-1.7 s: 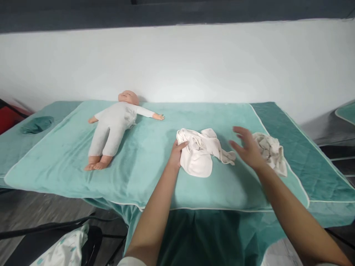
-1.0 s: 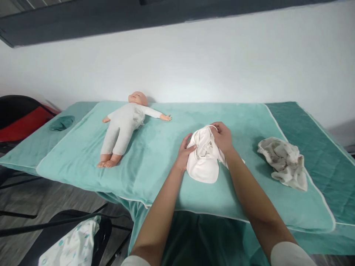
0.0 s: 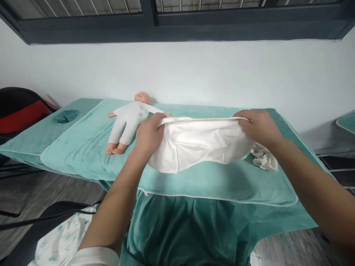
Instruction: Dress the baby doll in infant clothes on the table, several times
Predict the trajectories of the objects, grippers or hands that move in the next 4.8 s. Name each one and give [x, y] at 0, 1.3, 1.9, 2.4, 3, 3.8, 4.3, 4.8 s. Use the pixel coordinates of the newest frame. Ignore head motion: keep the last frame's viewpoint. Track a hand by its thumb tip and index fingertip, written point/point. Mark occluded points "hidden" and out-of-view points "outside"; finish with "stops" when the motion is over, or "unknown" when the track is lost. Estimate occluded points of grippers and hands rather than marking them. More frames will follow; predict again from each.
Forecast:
white patterned baby shirt: [200, 142] [195, 138] [195, 133] [195, 133] [195, 134] [194, 133] [190, 134] [189, 136]
left hand: [161, 125]/[165, 118] [186, 129]/[181, 121] [188, 123]/[183, 116] [187, 123]/[183, 117] [189, 127]/[183, 123] [188, 135]/[186, 129] [155, 133]/[152, 130] [153, 132]/[154, 127]
right hand: [241, 121]/[231, 121] [202, 129]/[207, 119] [202, 125]/[207, 117] [201, 125]/[208, 116] [201, 126]/[202, 122] [198, 139]/[202, 131] [191, 140]/[194, 132] [193, 125]/[195, 121]

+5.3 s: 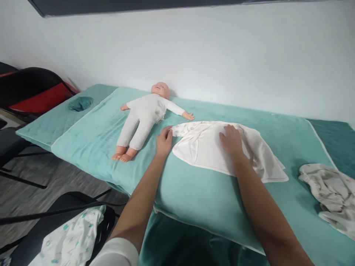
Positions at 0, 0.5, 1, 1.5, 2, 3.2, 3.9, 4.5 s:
white patterned baby shirt: [214, 146] [224, 143] [228, 144] [232, 147] [236, 147] [223, 153] [231, 147] [225, 149]
left hand: [170, 132]/[172, 128] [173, 131]/[171, 126] [169, 129]/[171, 125] [185, 146]/[181, 149] [213, 164]/[220, 157] [175, 152]/[173, 148] [194, 157]/[193, 160] [192, 155]/[192, 158]
right hand: [221, 133]/[223, 127] [205, 139]/[204, 131] [204, 136]/[205, 129] [210, 130]/[210, 128] [206, 138]/[209, 132] [211, 134]/[207, 123] [205, 139]/[203, 131] [262, 144]/[262, 144]

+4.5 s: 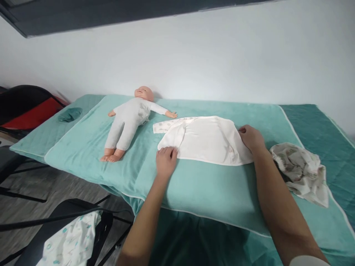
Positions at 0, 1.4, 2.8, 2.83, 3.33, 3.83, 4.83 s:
white patterned baby shirt: [206, 140] [207, 140] [176, 140] [176, 140] [176, 140] [176, 140] [195, 141]
baby doll: [131, 116] [131, 116] [133, 116] [135, 116] [197, 124] [203, 130] [224, 133]
left hand: [175, 150]/[176, 153] [175, 149]/[175, 152] [122, 117]/[131, 122] [123, 116]/[132, 121] [186, 126]/[188, 124] [187, 127]/[191, 131] [176, 125]/[176, 126]
right hand: [239, 132]/[240, 132] [237, 132]/[237, 123] [137, 96]/[144, 94] [138, 96]/[146, 94] [196, 96]/[207, 88] [201, 103]/[206, 91] [184, 124]/[190, 120]

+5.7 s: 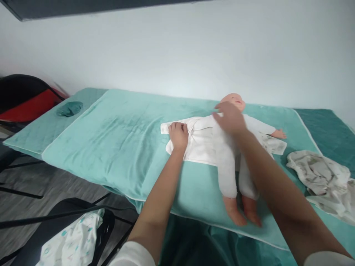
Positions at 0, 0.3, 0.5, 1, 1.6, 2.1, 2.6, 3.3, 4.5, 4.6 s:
white patterned baby shirt: [204, 142] [205, 143] [204, 144] [240, 154] [208, 141] [239, 150] [239, 149] hidden [213, 136] [214, 136]
baby doll: [233, 142] [235, 137] [231, 138] [214, 140] [217, 141] [215, 142] [210, 139] [209, 140] [216, 142] [216, 142]
left hand: [183, 125]/[184, 126] [187, 125]/[188, 128] [190, 126]/[191, 128] [200, 112]/[200, 118] [208, 119]/[210, 119] [242, 122]/[245, 118] [236, 123]/[244, 121] [234, 127]/[237, 122] [190, 154]/[191, 146] [190, 161]/[191, 149]
right hand: [216, 114]/[215, 110] [258, 123]/[256, 124] [249, 123]/[250, 119] [230, 133]/[231, 119] [230, 134]/[229, 121] [263, 123]/[260, 121] [256, 135]/[258, 139] unknown

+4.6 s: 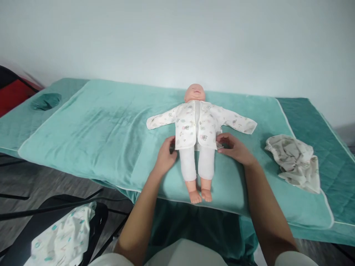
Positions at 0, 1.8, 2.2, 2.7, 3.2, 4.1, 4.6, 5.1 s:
white patterned baby shirt: [199, 124] [205, 121] [197, 122] [198, 120] [200, 121] [202, 121] [201, 122] [213, 124]
left hand: [177, 150]/[178, 138] [184, 117]/[185, 116] [187, 122]/[186, 117] [175, 115]/[181, 115] [166, 116]/[168, 117] [169, 123]/[165, 116] [181, 147]/[181, 136] [174, 139]/[171, 134]
right hand: [217, 149]/[218, 141] [224, 119]/[225, 122] [209, 109]/[212, 113] [208, 110]/[206, 109] [249, 130]/[255, 124] [258, 145]/[269, 135] [238, 155]/[241, 141] [234, 141]/[236, 137]

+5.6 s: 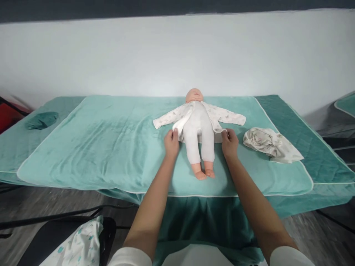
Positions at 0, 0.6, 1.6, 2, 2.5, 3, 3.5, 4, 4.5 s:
crumpled cream baby garment: [271, 144] [271, 144] [271, 144] [271, 144] [271, 144] [245, 151] [211, 131] [196, 139] [196, 149]
left hand: [177, 129]/[176, 138] [171, 132]/[164, 127] [177, 134]/[175, 131] [178, 135]/[178, 133] [180, 136]/[178, 130] [185, 142]/[187, 138] [205, 143]/[200, 137] [186, 90]/[182, 101] [195, 115]/[194, 114]
right hand: [223, 131]/[221, 132] [222, 130]/[220, 131] [226, 137]/[226, 134] [219, 136]/[216, 134] [238, 142]/[243, 132] [238, 137]/[237, 140] [209, 110]/[206, 88] [224, 92]/[225, 101] [197, 138]/[204, 135]

